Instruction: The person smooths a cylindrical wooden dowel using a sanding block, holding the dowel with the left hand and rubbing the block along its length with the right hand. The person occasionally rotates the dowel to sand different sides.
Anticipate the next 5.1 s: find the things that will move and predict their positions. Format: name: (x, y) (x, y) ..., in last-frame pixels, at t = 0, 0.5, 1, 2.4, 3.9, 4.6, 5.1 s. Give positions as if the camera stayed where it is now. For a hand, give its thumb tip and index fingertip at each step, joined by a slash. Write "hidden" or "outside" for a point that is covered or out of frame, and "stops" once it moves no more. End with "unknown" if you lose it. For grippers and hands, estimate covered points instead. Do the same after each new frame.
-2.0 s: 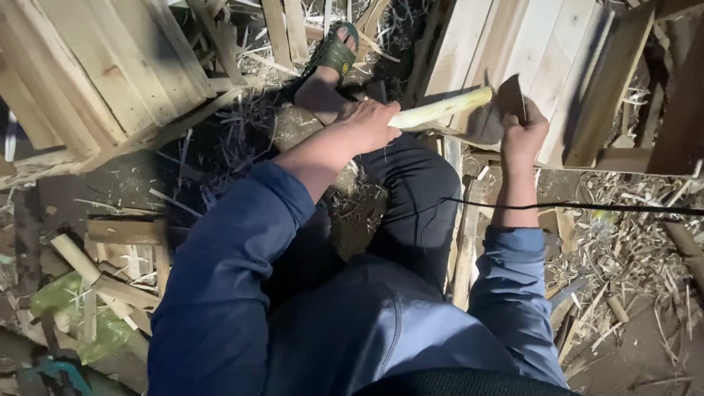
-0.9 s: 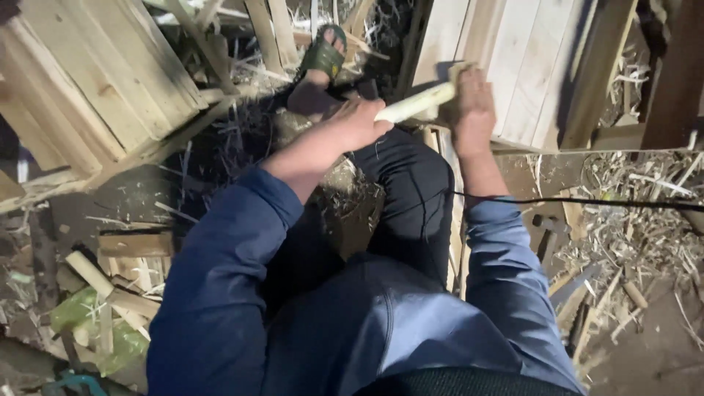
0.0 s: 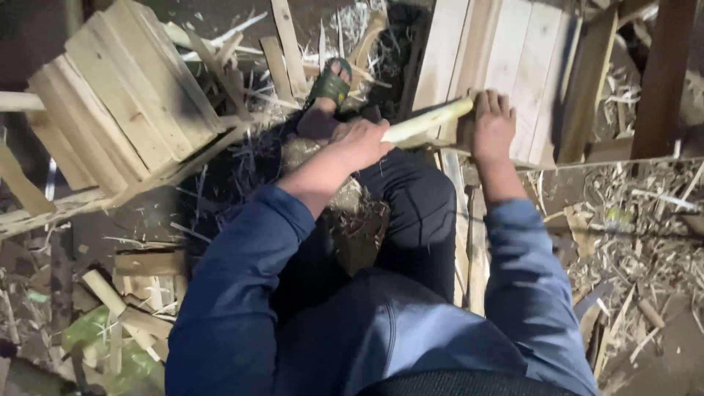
pale wooden dowel: (415, 125) (416, 127) (416, 127) (407, 124) (406, 123) (404, 133) (403, 135)
red sandpaper strip with tan backing: (468, 116) (456, 111) (432, 118) (455, 106) (445, 103) (505, 119) (511, 121)
left hand: (391, 145)/(385, 127) (388, 144)/(382, 131) (389, 143)/(384, 130) (387, 139)/(377, 133) (379, 132)/(368, 146) (372, 154)/(368, 128) (373, 151)/(362, 141)
right hand: (480, 111)/(479, 90) (467, 116)/(463, 93) (442, 136)/(434, 112) (456, 114)/(461, 88) (462, 112)/(453, 90) (503, 125)/(530, 105) (470, 118)/(460, 105)

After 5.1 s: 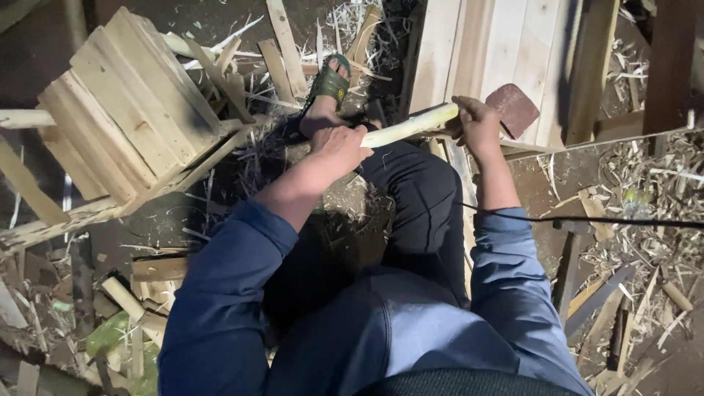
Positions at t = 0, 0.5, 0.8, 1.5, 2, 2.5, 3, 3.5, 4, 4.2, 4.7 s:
pale wooden dowel: (398, 131) (397, 133) (398, 131) (397, 133) (396, 136) (390, 136) (395, 129) (400, 113) (437, 105) (462, 105) (445, 72)
red sandpaper strip with tan backing: (512, 110) (512, 110) (512, 110) (512, 110) (512, 110) (512, 110) (512, 110) (505, 115) (469, 144) (474, 149) (466, 190)
left hand: (369, 149)/(358, 140) (369, 151)/(360, 141) (370, 150)/(360, 139) (368, 152)/(360, 136) (364, 149)/(360, 130) (360, 151)/(359, 132) (366, 145)/(358, 134) (378, 141)/(361, 130) (409, 176)/(385, 163) (444, 183)/(428, 176) (458, 168)/(439, 161)
right hand: (466, 110)/(455, 98) (459, 114)/(467, 118) (478, 126)/(474, 130) (456, 116)/(451, 126) (453, 125)/(457, 113) (414, 135)/(413, 128) (475, 112)/(475, 109) (506, 126)/(515, 112) (479, 143)/(490, 138) (496, 152)/(502, 142) (483, 203)/(492, 178)

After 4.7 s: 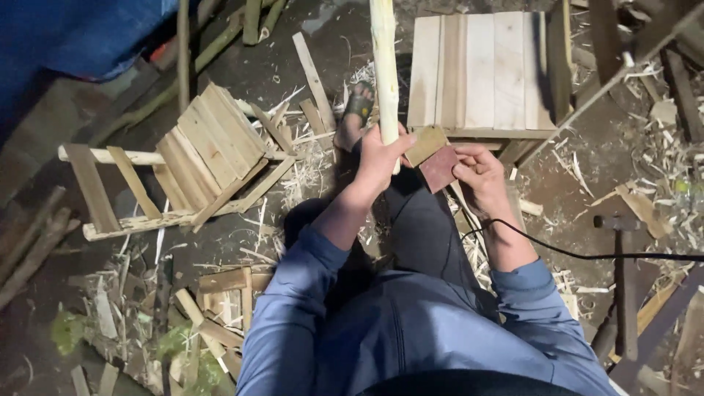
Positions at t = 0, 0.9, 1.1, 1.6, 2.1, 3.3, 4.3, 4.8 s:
pale wooden dowel: (385, 66) (364, 71) (366, 81) (360, 90) (352, 92) (367, 90) (362, 89) (402, 72)
red sandpaper strip with tan backing: (433, 157) (408, 135) (405, 137) (400, 138) (389, 133) (385, 140) (370, 149) (411, 172)
left hand: (415, 134)/(402, 134) (389, 100)/(382, 97) (388, 100)/(381, 99) (383, 101)/(376, 102) (372, 93)/(367, 96) (384, 96)/(384, 95) (378, 109)/(377, 104) (401, 119)/(394, 112)
right hand: (454, 168)/(459, 147) (423, 164)/(433, 135) (421, 167)/(423, 147) (413, 169)/(411, 155) (399, 172)/(395, 160) (372, 186)/(366, 169) (381, 176)/(384, 148) (426, 166)/(429, 172)

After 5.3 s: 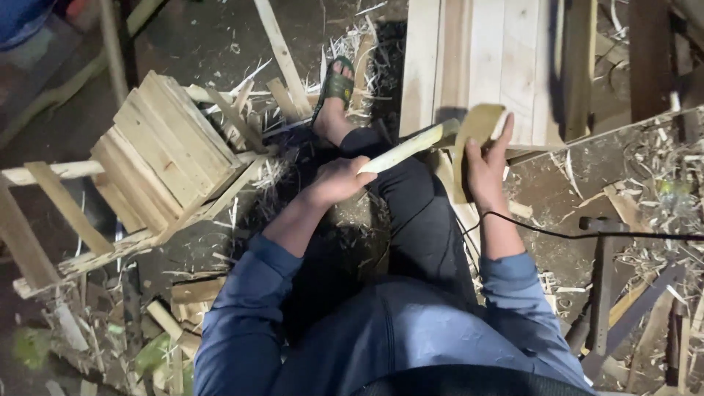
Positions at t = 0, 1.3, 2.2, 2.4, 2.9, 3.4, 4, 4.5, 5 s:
pale wooden dowel: (393, 155) (380, 148) (392, 145) (388, 150) (393, 150) (396, 151) (399, 152) (397, 150) (394, 154)
red sandpaper strip with tan backing: (473, 134) (416, 115) (465, 101) (421, 116) (445, 112) (428, 116) (460, 112) (484, 98) (462, 101)
left hand: (373, 175)/(367, 165) (363, 161)/(357, 163) (370, 166)/(366, 157) (372, 166)/(366, 158) (369, 170)/(369, 155) stops
right hand: (471, 141)/(514, 116) (430, 161)/(418, 122) (469, 140)/(469, 106) (434, 163)/(421, 127) (461, 150)/(451, 115) (445, 161)/(427, 124) (470, 151)/(459, 120) (485, 143)/(478, 106) (446, 132)/(442, 130)

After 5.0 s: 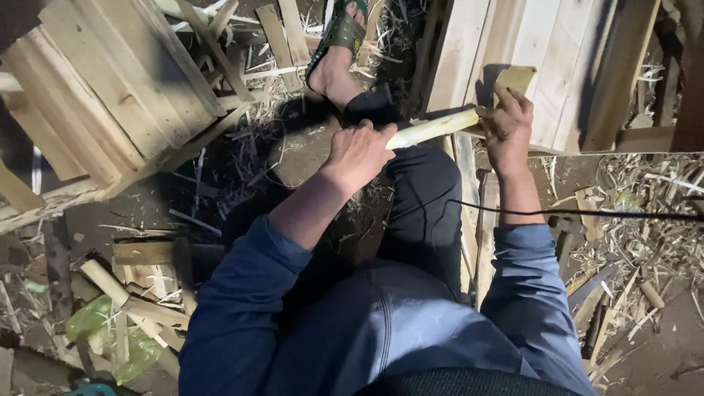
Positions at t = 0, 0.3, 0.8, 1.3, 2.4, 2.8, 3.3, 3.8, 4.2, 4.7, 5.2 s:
pale wooden dowel: (420, 132) (424, 131) (423, 129) (419, 128) (424, 110) (425, 112) (411, 113) (419, 112) (417, 114) (426, 133) (413, 126)
red sandpaper strip with tan backing: (513, 85) (503, 90) (504, 80) (506, 79) (499, 65) (508, 72) (475, 70) (519, 88) (519, 88) (518, 78) (482, 77)
left hand: (388, 152)/(390, 130) (391, 152)/(394, 130) (391, 151)/(391, 129) (392, 145)/(385, 125) (394, 133)/(387, 126) (387, 144)/(391, 121) (391, 135)/(392, 119) (390, 138)/(388, 118) (391, 140)/(387, 118) (396, 151)/(390, 135) (397, 141)/(385, 130)
right hand: (479, 115)/(476, 112) (496, 117)/(498, 120) (482, 122)/(482, 109) (463, 111)/(472, 107) (489, 109)/(487, 75) (487, 123)/(495, 82) (470, 120)/(476, 80) (446, 114)/(446, 91) (444, 106)/(453, 105) (501, 109)/(523, 87) (474, 99)/(495, 76)

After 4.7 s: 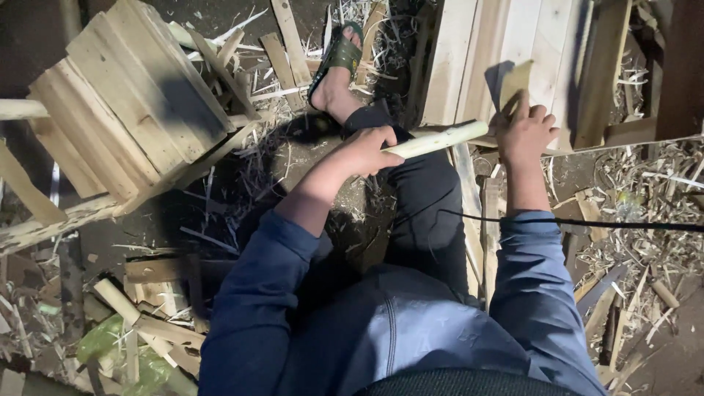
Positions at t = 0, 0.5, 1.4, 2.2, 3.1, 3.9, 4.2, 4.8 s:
pale wooden dowel: (426, 143) (413, 136) (430, 140) (438, 133) (417, 145) (437, 143) (433, 141) (427, 142)
red sandpaper strip with tan backing: (514, 88) (476, 88) (434, 105) (472, 80) (429, 121) (489, 80) (495, 108) (515, 139)
left hand: (397, 160)/(391, 146) (397, 150)/(386, 141) (408, 154)/(397, 156) (408, 147)/(393, 156) (407, 141)/(395, 158) (409, 167)/(399, 161) (407, 159)/(400, 145) (409, 156)/(396, 154)
right hand: (500, 118)/(519, 96) (471, 109)/(490, 87) (444, 94)/(461, 94) (495, 70)/(504, 71) (441, 102)/(452, 91) (510, 76)/(518, 87) (515, 92)/(514, 94) (465, 90)/(477, 91)

